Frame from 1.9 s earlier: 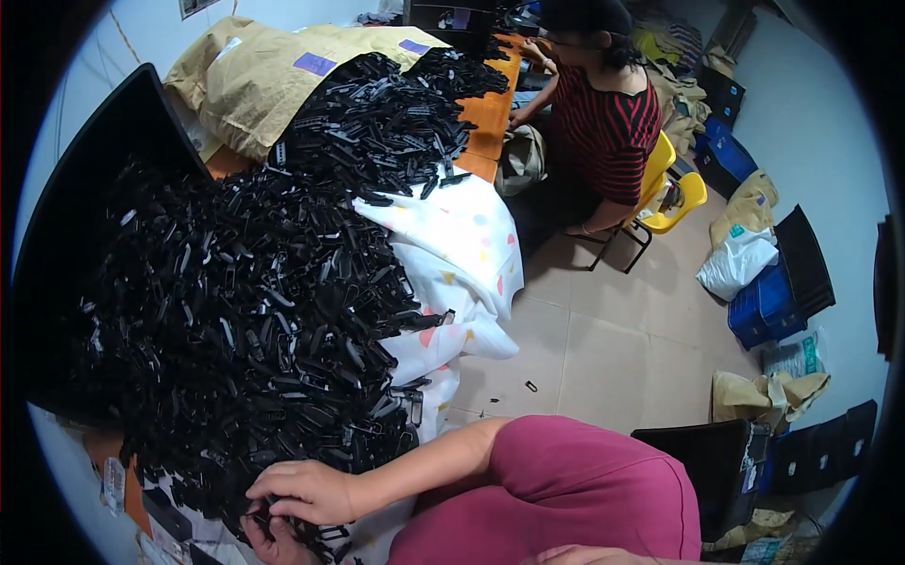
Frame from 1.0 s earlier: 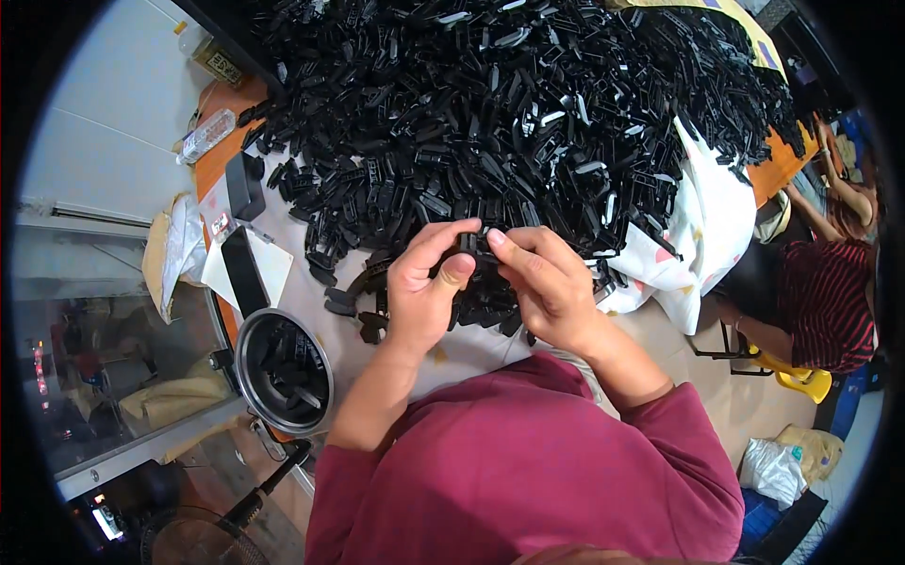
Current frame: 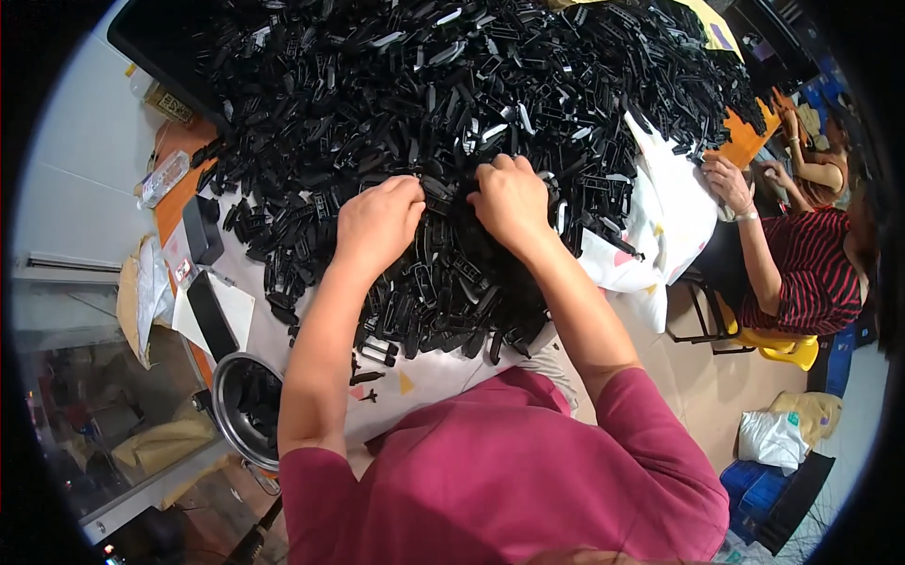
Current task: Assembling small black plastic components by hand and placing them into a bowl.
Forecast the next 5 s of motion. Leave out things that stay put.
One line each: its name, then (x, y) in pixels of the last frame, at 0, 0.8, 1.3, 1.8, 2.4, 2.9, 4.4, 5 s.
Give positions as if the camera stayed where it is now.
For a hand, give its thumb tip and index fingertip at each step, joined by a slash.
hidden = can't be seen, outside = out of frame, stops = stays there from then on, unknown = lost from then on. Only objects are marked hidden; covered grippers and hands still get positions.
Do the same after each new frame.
black plastic clip: hidden hidden (385, 275) (399, 331) hidden hidden hidden hidden
black plastic clip cover: hidden (439, 213) (428, 253) (419, 274) hidden hidden hidden hidden
black plastic clip frame: hidden (462, 217) (450, 248) hidden hidden hidden hidden hidden
black plastic clip cover: hidden hidden hidden hidden hidden (453, 193) (425, 256) (417, 266)
black plastic clip frame: hidden hidden hidden hidden (486, 152) (470, 188) (443, 242) (444, 257)
left hand: (425, 209)/(421, 201) (443, 239)/(431, 214) (436, 269)/(432, 233) (385, 263)/(401, 259) (431, 184)/(434, 182) (455, 212)/(448, 198) (435, 271)/(418, 230) (431, 288)/(414, 246)
right hand: (475, 197)/(484, 183) (480, 226)/(468, 187) (478, 262)/(452, 232) (432, 288)/(441, 262) (487, 159)/(484, 144) (467, 186)/(455, 159) (448, 224)/(435, 230) (459, 242)/(461, 243)

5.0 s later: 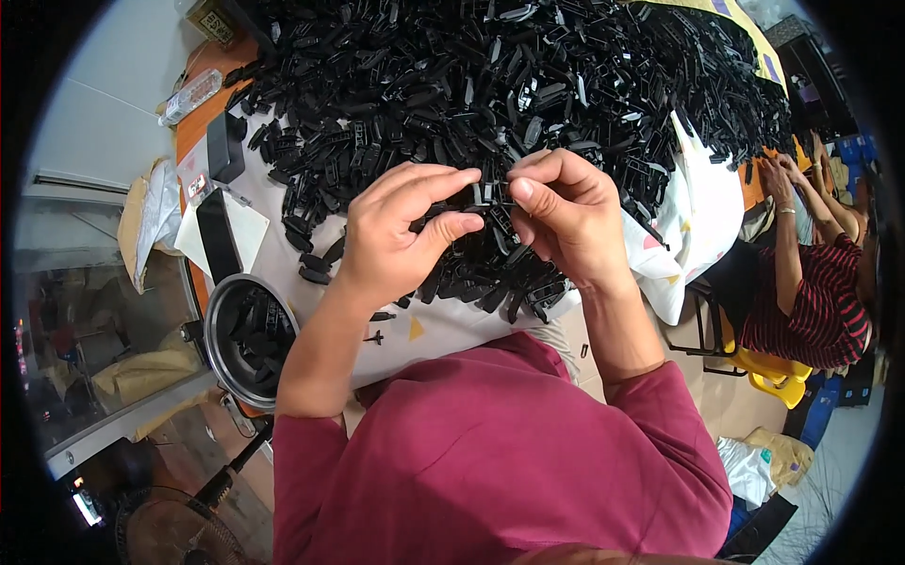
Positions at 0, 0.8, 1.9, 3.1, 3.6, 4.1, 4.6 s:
black plastic clip cover: hidden hidden (336, 238) (374, 210) (386, 224) (404, 244) hidden
black plastic clip frame: hidden hidden hidden (405, 172) (403, 218) hidden hidden
left hand: (477, 222)/(470, 174) (467, 217)/(459, 171) (335, 258)/(328, 250) (380, 222)/(368, 199) (393, 234)/(380, 207) (389, 260)/(387, 230) (332, 258)/(330, 252)
right hand: (517, 179)/(517, 182) (490, 210)/(489, 181) (397, 243)/(389, 233) (404, 168)/(400, 170) (415, 205)/(414, 209) (409, 261)/(414, 234) (424, 188)/(436, 174)

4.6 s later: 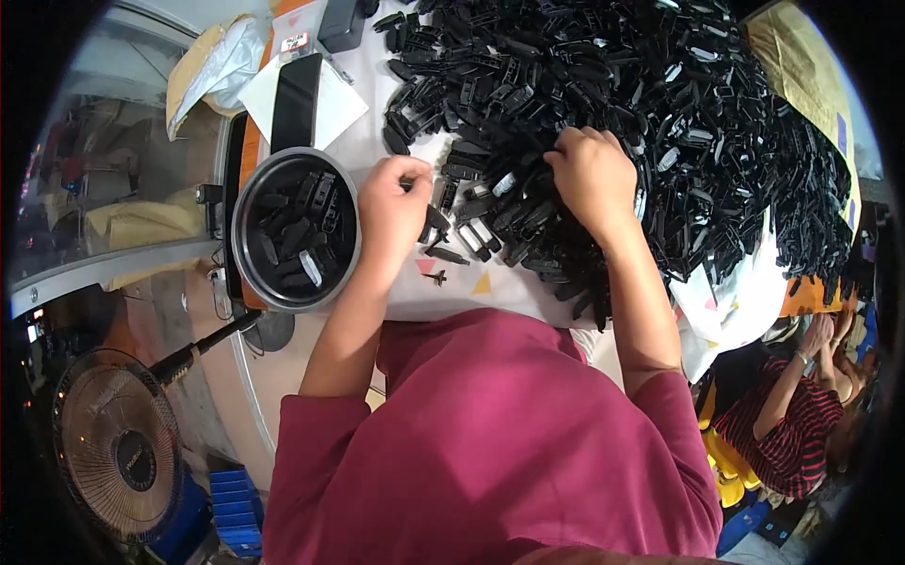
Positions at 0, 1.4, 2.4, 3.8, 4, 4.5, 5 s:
black plastic clip: (406, 182) (533, 190) hidden hidden hidden hidden hidden
black plastic clip cover: hidden hidden hidden (534, 181) (545, 194) (285, 217) hidden
black plastic clip frame: hidden hidden (565, 146) (552, 191) hidden hidden hidden
left hand: (424, 176)/(423, 169) (523, 197)/(532, 172) (446, 157)/(439, 154) (543, 202)/(539, 164) (528, 203)/(530, 162) (316, 206)/(304, 182) (413, 173)/(411, 164)
right hand: (554, 154)/(571, 148) (556, 208)/(557, 175) (536, 158)/(556, 118) (553, 215)/(558, 184) (549, 218)/(561, 174) (513, 219)/(524, 161) (506, 169)/(500, 158)

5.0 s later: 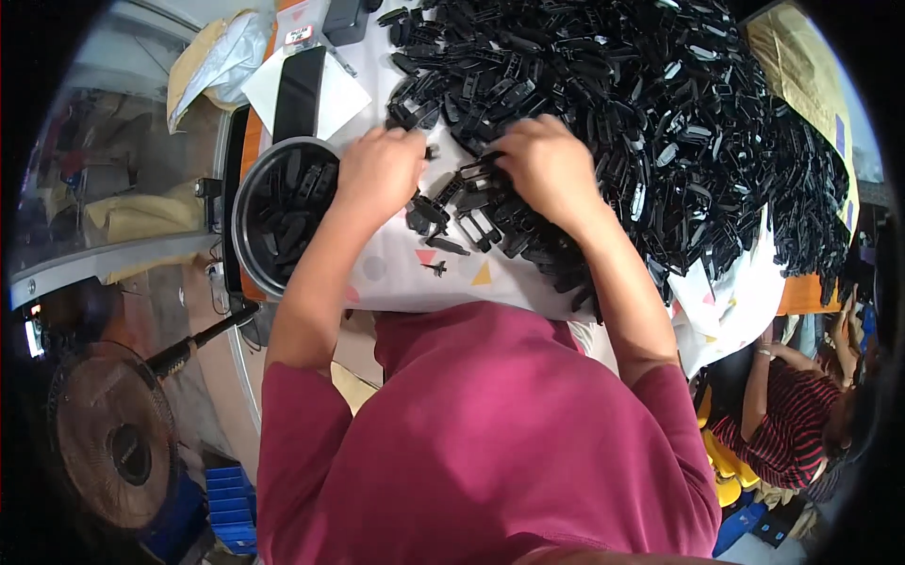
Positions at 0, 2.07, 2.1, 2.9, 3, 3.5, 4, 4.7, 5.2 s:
black plastic clip cover: hidden (441, 171) (441, 173) (457, 154) (469, 160) (491, 172) (501, 186) hidden hidden
black plastic clip frame: hidden hidden hidden (485, 156) (497, 160) (514, 175) hidden hidden hidden
black plastic clip: hidden hidden hidden hidden hidden hidden hidden (489, 97) (531, 142)
left hand: (418, 164)/(416, 155) (439, 173)/(422, 168) (440, 178)/(423, 173) (453, 172)/(458, 136) (461, 174)/(469, 138) (483, 182)/(495, 145) (466, 173)/(486, 151) (398, 181)/(401, 178) (426, 178)/(416, 177)
right hand: (509, 161)/(504, 151) (487, 169)/(490, 159) (484, 164)/(487, 155) (504, 152)/(497, 155) (508, 151)/(504, 158) (526, 178)/(531, 183) (504, 211)/(509, 187) (489, 117)/(484, 93) (534, 147)/(518, 136)

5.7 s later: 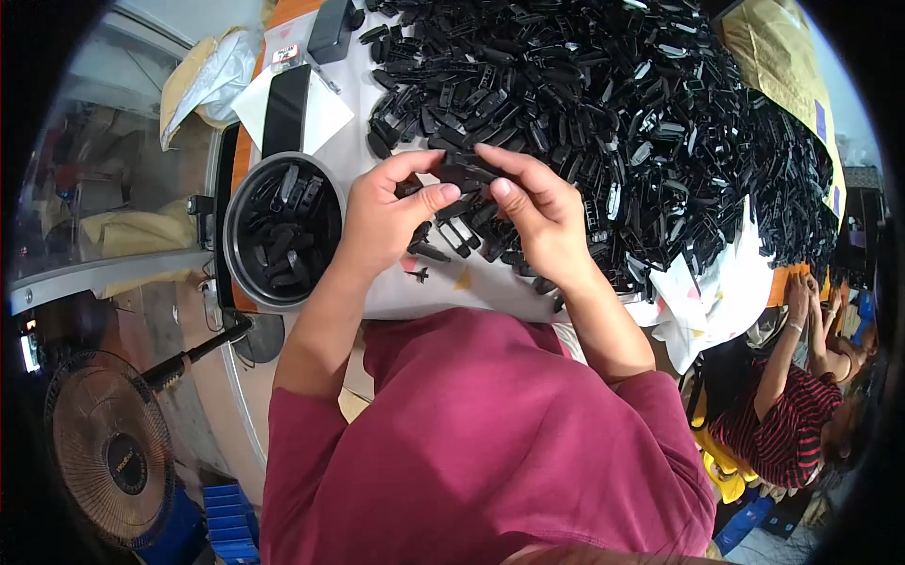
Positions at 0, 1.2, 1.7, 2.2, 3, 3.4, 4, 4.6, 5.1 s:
black plastic clip: (467, 172) (283, 212) hidden hidden hidden hidden hidden hidden hidden
black plastic clip cover: (417, 219) (417, 219) (421, 211) (410, 196) (446, 170) (462, 161) (480, 169) (474, 182) (469, 181)
black plastic clip frame: hidden hidden hidden hidden (483, 165) (532, 155) (526, 160) (503, 182) (491, 186)
left hand: (450, 189)/(444, 157) (298, 206)/(284, 196) (411, 226)/(409, 219) (403, 197)/(403, 172) (446, 186)/(439, 156) (466, 178)/(461, 153) (483, 188)/(477, 155) (474, 195)/(475, 163) (472, 198)/(467, 160)
right hand: (494, 182)/(484, 149) (466, 152)/(466, 141) (461, 199)/(459, 185) (460, 242)/(465, 236) (509, 152)/(498, 156) (545, 141)/(533, 148) (552, 139)/(533, 146) (527, 166)/(516, 175) (510, 174)/(495, 179)

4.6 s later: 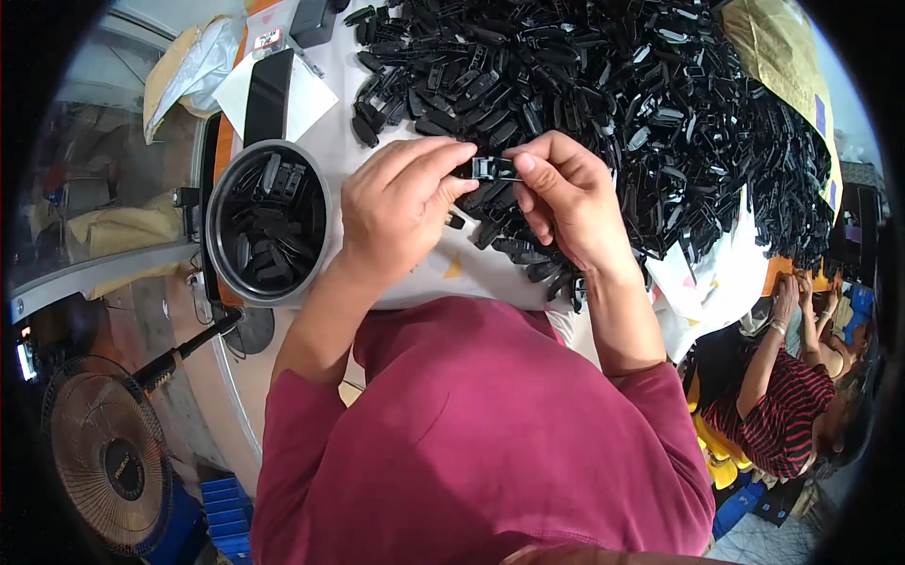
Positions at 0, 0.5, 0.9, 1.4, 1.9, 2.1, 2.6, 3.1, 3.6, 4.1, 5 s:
black plastic clip cover: (465, 168) (459, 167) (423, 156) (416, 173) (408, 193) (409, 195) (417, 195) (421, 206) (412, 253) hidden hidden
black plastic clip cover: hidden hidden hidden hidden (446, 169) (454, 170) (468, 172) (464, 189) (448, 218) (435, 202) (412, 176)
black plastic clip frame: hidden hidden hidden hidden (471, 182) (475, 171) (494, 178) (492, 188) hidden hidden hidden
black plastic clip frame: hidden hidden hidden hidden hidden hidden hidden hidden hidden (482, 166) (494, 148)
left hand: (465, 181)/(466, 148) (463, 185)/(458, 145) (388, 144)/(404, 128) (433, 194)/(428, 187) (458, 190)/(448, 172) (462, 193)/(450, 157) (470, 194)/(463, 153) (474, 207)/(473, 165) (416, 200)/(440, 188) (442, 164)/(442, 150) (444, 184)/(445, 151)
right hand: (523, 151)/(510, 161) (504, 160)/(488, 164) (439, 182)/(451, 176) (472, 222)/(462, 205) (492, 186)/(478, 162) (493, 200)/(493, 165) (514, 187)/(507, 153) (528, 206)/(504, 173) (452, 242)/(464, 229) (499, 180)/(497, 159) (483, 168)/(479, 125)

